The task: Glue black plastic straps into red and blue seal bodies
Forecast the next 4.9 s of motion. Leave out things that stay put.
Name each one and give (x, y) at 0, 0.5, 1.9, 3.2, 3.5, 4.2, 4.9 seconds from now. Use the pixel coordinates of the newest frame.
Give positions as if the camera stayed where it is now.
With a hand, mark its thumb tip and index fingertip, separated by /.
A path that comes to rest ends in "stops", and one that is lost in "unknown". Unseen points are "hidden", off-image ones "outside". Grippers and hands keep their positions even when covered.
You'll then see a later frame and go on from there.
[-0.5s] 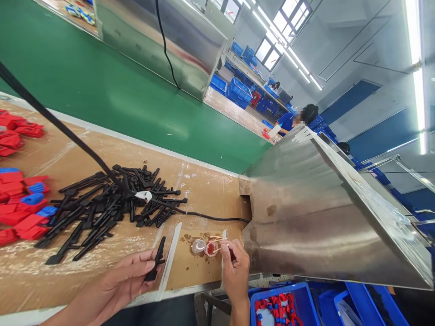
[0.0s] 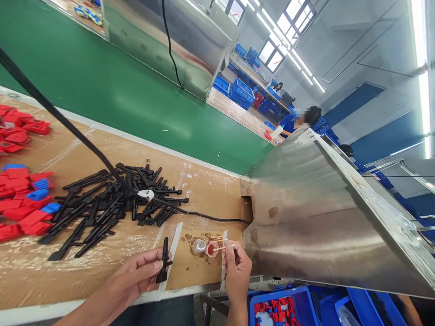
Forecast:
black plastic strap: (164, 260) (176, 259) (174, 265) hidden (170, 266) (171, 266) (169, 263)
wooden cotton swab: (223, 248) (205, 271) (179, 289) (224, 250) (221, 249) (223, 249) (183, 281)
left hand: (167, 258)/(173, 260) (180, 259)/(181, 264) (173, 267)/(174, 281) unknown
right hand: (229, 244)/(219, 247) (214, 265)/(203, 272) (180, 295)/(169, 293) (229, 250)/(221, 252) (224, 249)/(216, 250) (231, 246)/(223, 256) (190, 282)/(178, 285)

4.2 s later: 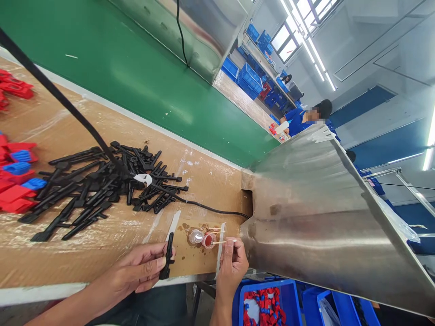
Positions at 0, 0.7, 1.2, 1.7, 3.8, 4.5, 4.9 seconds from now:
black plastic strap: (167, 256) (166, 254) (166, 256) (166, 256) outside (89, 262) (126, 263)
wooden cotton swab: (222, 243) (180, 274) (178, 276) (202, 271) hidden hidden hidden
red and blue seal body: (20, 195) (20, 195) (20, 195) (20, 195) (27, 188) (136, 256) (143, 265)
right hand: (230, 240)/(221, 249) (187, 276)/(175, 277) (187, 280)/(171, 281) (215, 268)/(201, 274) (43, 202)/(37, 207) (147, 268)/(128, 270) (151, 276)/(130, 279)

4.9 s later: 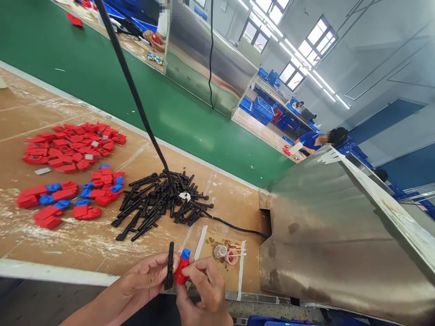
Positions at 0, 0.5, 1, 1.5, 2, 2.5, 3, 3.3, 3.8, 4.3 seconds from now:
black plastic strap: (170, 265) (179, 268) (177, 287) (205, 278) (197, 281) (197, 281) (195, 282) (194, 282) (193, 283) (192, 311)
red and blue seal body: (182, 267) (186, 265) (174, 278) (172, 284) (177, 289) (180, 290) (179, 289) (176, 290) (177, 289) (175, 306)
left hand: (168, 269)/(180, 265) (179, 272)/(189, 274) (168, 279)/(172, 288) (168, 281)/(175, 263) (173, 286)/(183, 272) (177, 286)/(180, 276) (173, 291)/(177, 279) (169, 295)/(173, 280) (175, 297)/(177, 285) (175, 295)/(170, 302)
right hand: (186, 280)/(173, 278) (190, 277)/(176, 295) (183, 304)/(169, 293) (201, 294)/(199, 280) (187, 294)/(183, 286) (187, 296)/(182, 296) (184, 296)/(180, 304) (181, 295)/(180, 299) (177, 296)/(175, 302) outside/(178, 284)

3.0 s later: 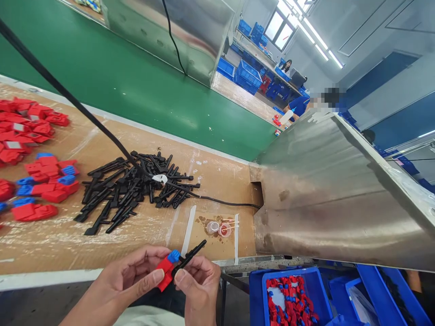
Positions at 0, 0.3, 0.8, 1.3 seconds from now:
black plastic strap: (188, 258) (187, 258) (187, 259) (184, 286)
red and blue seal body: (167, 269) (166, 269) (165, 270) (162, 287)
left hand: (164, 270)/(170, 257) (162, 273)/(167, 259) (166, 275)/(170, 263) (160, 277)/(161, 280)
right hand: (176, 273)/(175, 279) (173, 273)/(175, 274) (170, 273)/(171, 277) (166, 321)/(169, 263)

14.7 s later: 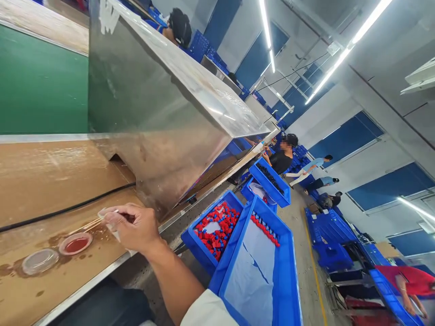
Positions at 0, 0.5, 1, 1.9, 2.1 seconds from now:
wooden cotton swab: (103, 218) (105, 218) (70, 262) (27, 285) (26, 288)
black plastic strap: hidden hidden (0, 324) outside outside
right hand: (95, 216)/(87, 221) (107, 209)/(102, 220) (83, 254)/(68, 265) (48, 276)/(38, 288) (48, 277)/(37, 292)

